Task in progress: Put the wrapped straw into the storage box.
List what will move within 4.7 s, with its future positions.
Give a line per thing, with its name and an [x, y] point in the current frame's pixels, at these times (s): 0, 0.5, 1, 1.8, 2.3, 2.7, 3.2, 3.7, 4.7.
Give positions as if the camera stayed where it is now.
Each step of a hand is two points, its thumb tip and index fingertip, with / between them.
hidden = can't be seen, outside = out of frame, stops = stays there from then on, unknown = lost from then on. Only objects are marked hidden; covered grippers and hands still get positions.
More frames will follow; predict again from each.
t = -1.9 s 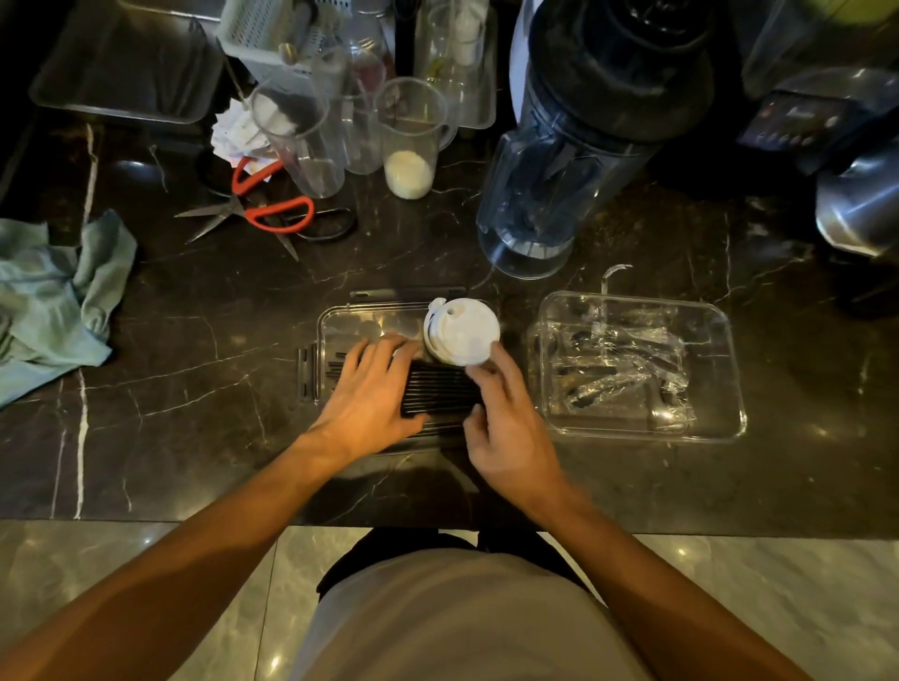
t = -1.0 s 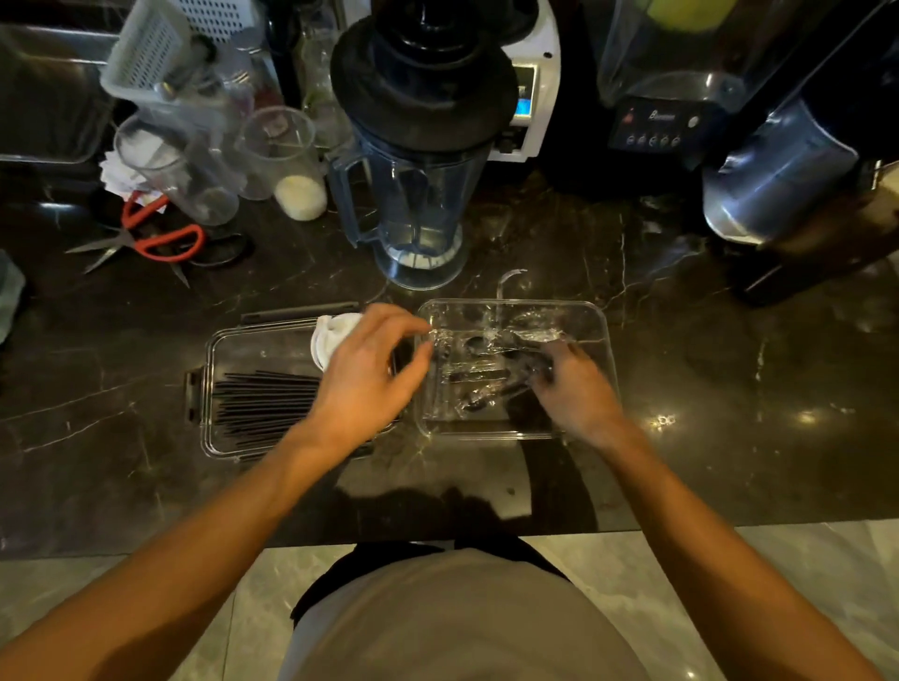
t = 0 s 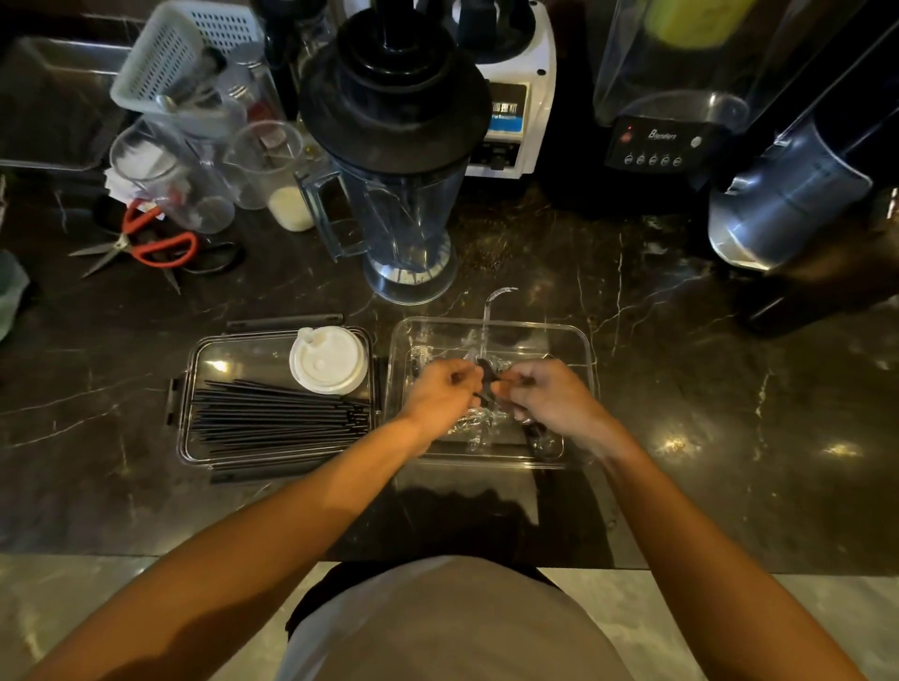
clear-wrapped utensils: [486, 386] [469, 382] [442, 381] [398, 327] [351, 348] [420, 344] [438, 359] [417, 354] [417, 358]
left hand: [480, 373]/[491, 378] [468, 367]/[469, 369] [453, 394]/[442, 384] [395, 324]/[406, 327] [349, 338]/[369, 335] [439, 346]/[444, 348] [453, 358]/[458, 358] [438, 359]/[445, 358] [446, 372]/[444, 368]
right hand: [494, 385]/[495, 398] [492, 388]/[479, 383] [468, 386]/[472, 383] [442, 380]/[446, 394] [430, 390]/[430, 399] [474, 370]/[472, 363] [498, 371]/[495, 379] [485, 390]/[482, 395] [500, 410]/[506, 418]

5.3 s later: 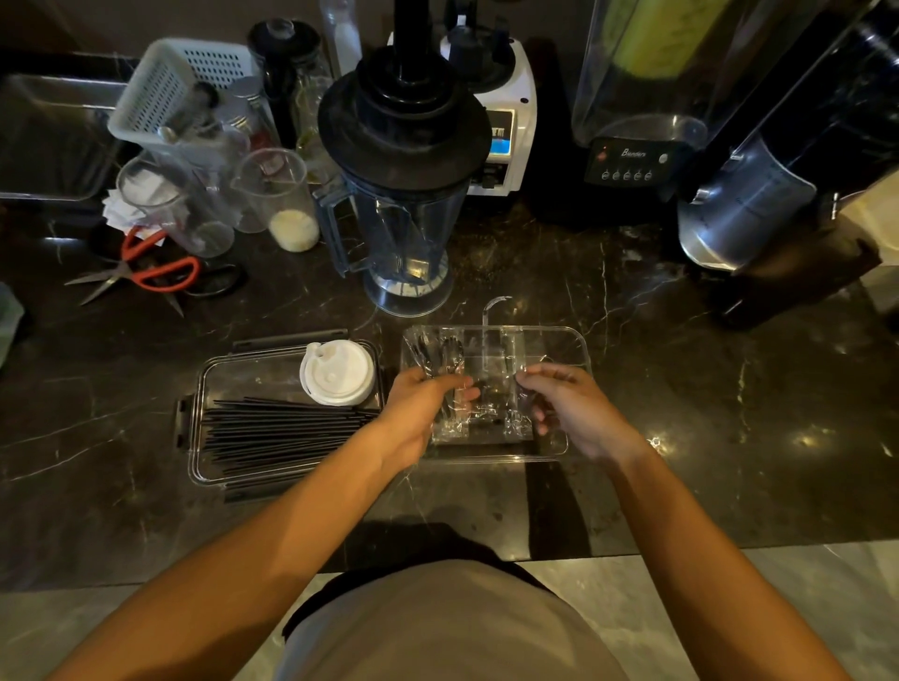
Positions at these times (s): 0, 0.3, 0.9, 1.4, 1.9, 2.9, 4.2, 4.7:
clear-wrapped utensils: [444, 371] [450, 375] [445, 365] [445, 360] [395, 356] [435, 362] [487, 366] [537, 387]
left hand: [467, 382]/[467, 377] [472, 382]/[476, 389] [470, 375]/[470, 372] [459, 350]/[464, 349] [411, 341]/[418, 342] [450, 353]/[456, 353] [504, 375]/[507, 374] [523, 406]/[545, 362]
right hand: [518, 379]/[511, 385] [518, 372]/[518, 372] [536, 356]/[531, 356] [486, 380]/[482, 381] [479, 404]/[467, 379] [461, 387]/[463, 394] [516, 401]/[505, 410] [520, 434]/[518, 446]

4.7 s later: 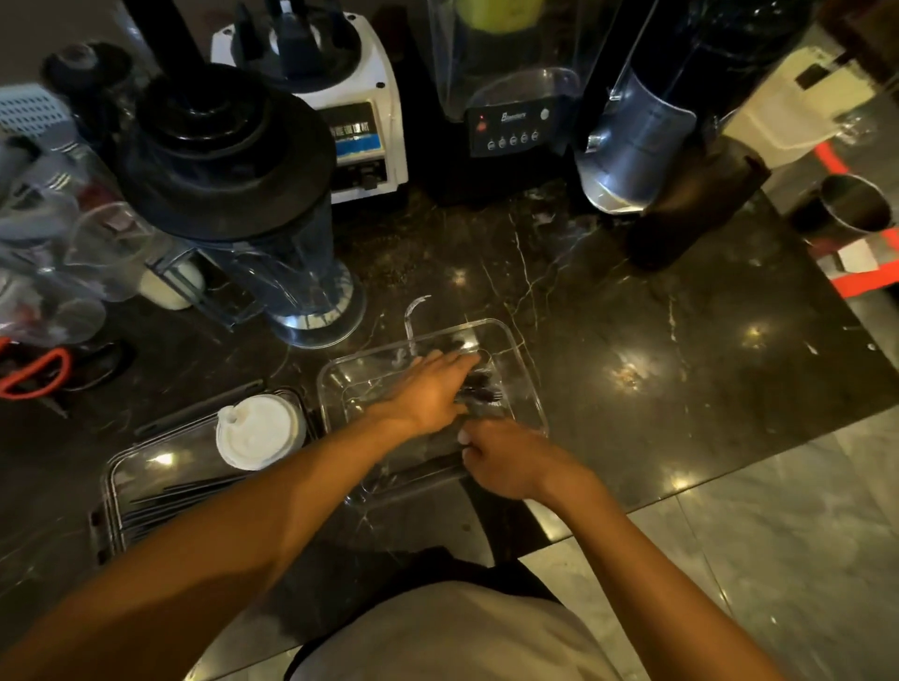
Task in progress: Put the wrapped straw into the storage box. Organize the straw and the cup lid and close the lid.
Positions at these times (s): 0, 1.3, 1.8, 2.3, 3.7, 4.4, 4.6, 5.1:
bundle of black straws: [171, 507] [171, 507] [171, 507] [183, 542] [215, 556] [182, 539] [219, 488] [405, 431]
clear-wrapped utensils: [476, 385] [449, 372] stops
left hand: [466, 409]/[478, 358] [421, 396]/[417, 374] [229, 442]/[209, 394] [206, 569]/[189, 472] [213, 571]/[216, 533] [195, 544]/[194, 527] [223, 507]/[222, 477] [383, 447]/[390, 427]
right hand: [464, 446]/[465, 458] [451, 418]/[450, 410] [245, 462]/[246, 409] [236, 558]/[203, 499] [262, 547]/[256, 519] [248, 513]/[230, 495] [289, 469]/[271, 451] [437, 441]/[431, 422]

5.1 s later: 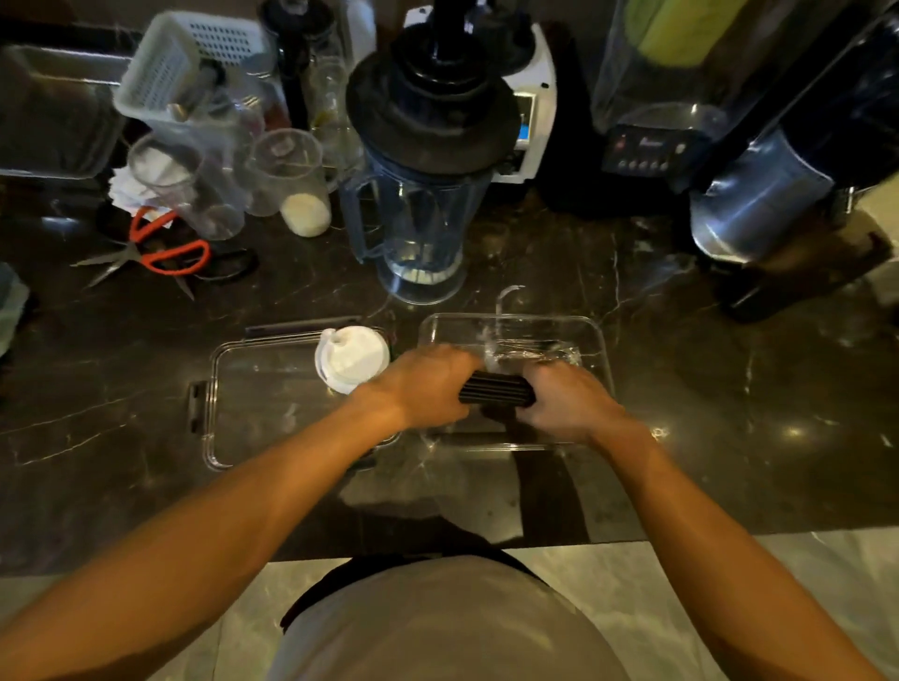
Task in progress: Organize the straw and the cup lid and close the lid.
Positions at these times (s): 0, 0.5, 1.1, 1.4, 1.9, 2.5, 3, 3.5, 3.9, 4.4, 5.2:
bundle of black straws: [496, 389] [517, 412] [518, 417] [513, 418] stops
white cup lid: [353, 358] [353, 358] [353, 358] [353, 358] [353, 358] [353, 358] [347, 359] [336, 376] [331, 370] [371, 325] [487, 354]
left hand: [469, 399]/[477, 384] [502, 428]/[505, 410] [500, 434]/[503, 409] [503, 427]/[505, 397] [506, 411]/[511, 387] [344, 339]/[324, 309] [318, 363]/[320, 376] [329, 379]/[317, 373] [321, 365]/[312, 360] [359, 308]/[352, 311] [470, 358]/[457, 344]
right hand: [511, 412]/[510, 393] [533, 429]/[526, 417] [535, 435]/[526, 411] [534, 411]/[535, 400] [536, 398]/[533, 395] [395, 337]/[390, 317] [353, 394]/[340, 349] [337, 371]/[348, 343] [336, 359]/[344, 336] [387, 310]/[391, 286] [503, 340]/[504, 328]

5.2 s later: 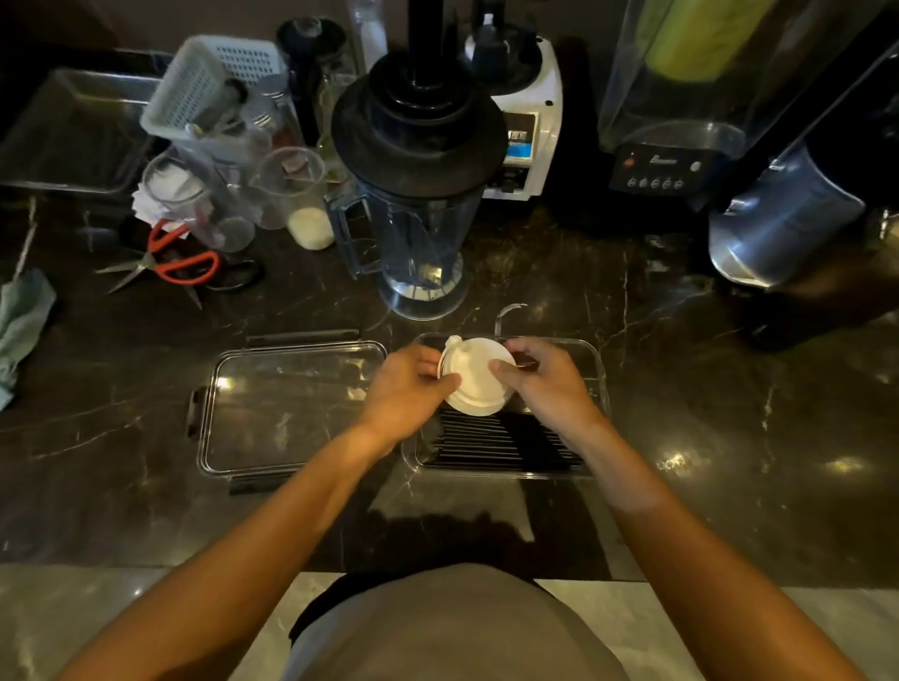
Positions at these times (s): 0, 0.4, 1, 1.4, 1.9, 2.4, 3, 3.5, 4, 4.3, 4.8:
clear box lid with black latches: [295, 409] [295, 409] [295, 409] [295, 409] [297, 401] [242, 342] [379, 266] [515, 375] [513, 393] [510, 400] [505, 404]
white cup lid: [476, 375] [464, 380] [455, 388] stops
left hand: [456, 379]/[445, 364] [445, 386]/[437, 362] [348, 381]/[341, 368] [239, 403]/[194, 389] [186, 401]/[195, 417] [101, 334]/[130, 336] [205, 287]/[230, 254] [405, 313]/[408, 326] [428, 358]/[424, 376] [420, 372]/[417, 376] [414, 375]/[407, 380]
right hand: [492, 362]/[496, 350] [476, 370]/[482, 358] [451, 357]/[460, 344] [308, 440]/[307, 385] [304, 494]/[304, 401] [324, 401]/[329, 346] [461, 272]/[461, 260] [611, 311]/[618, 332] [613, 381]/[613, 387] [610, 387]/[608, 393] [611, 394]/[608, 390]

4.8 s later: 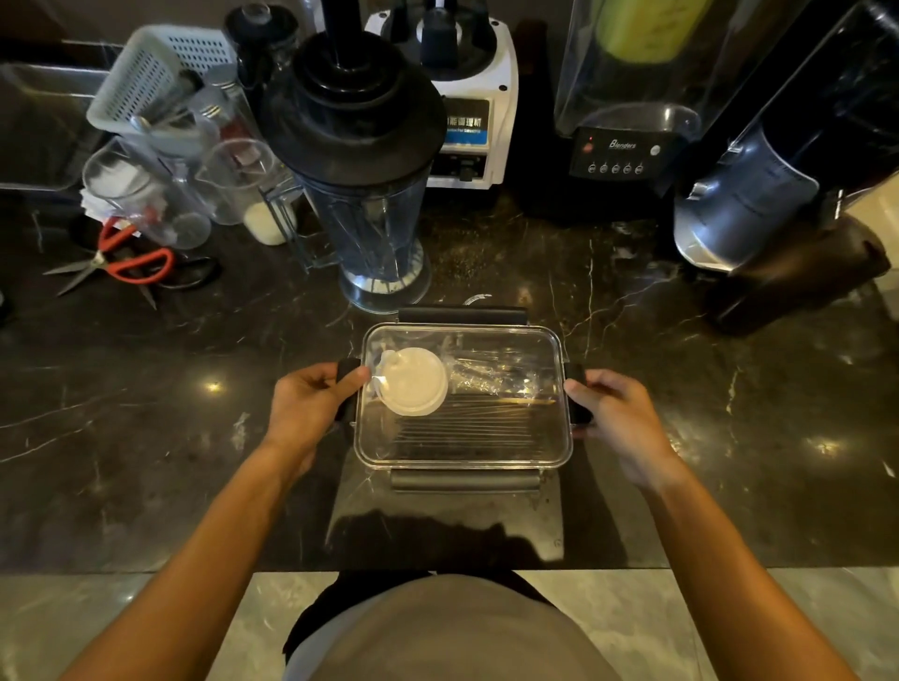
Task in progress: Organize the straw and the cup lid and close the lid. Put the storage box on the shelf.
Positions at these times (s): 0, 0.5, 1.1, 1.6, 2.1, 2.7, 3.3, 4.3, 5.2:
clear plastic storage box: [462, 402] [462, 402] [462, 402] [462, 402] [462, 402] [460, 399] [479, 371] [626, 202] hidden
clear box lid with black latches: [462, 396] [463, 396] [462, 396] [462, 399] [464, 398] [460, 394] [480, 365] [633, 181] hidden
left hand: [365, 370]/[361, 375] [367, 370]/[359, 395] [453, 360]/[452, 313] [471, 356]/[455, 314] [449, 355]/[431, 304] [386, 441]/[378, 409] [407, 413]/[401, 397] [504, 252]/[506, 213] unknown
right hand: [568, 383]/[566, 379] [568, 383]/[556, 398] [497, 474]/[568, 385] [500, 494]/[569, 387] [502, 479]/[569, 386] [538, 426]/[540, 413] [560, 402]/[552, 392] [800, 244]/[746, 247] unknown

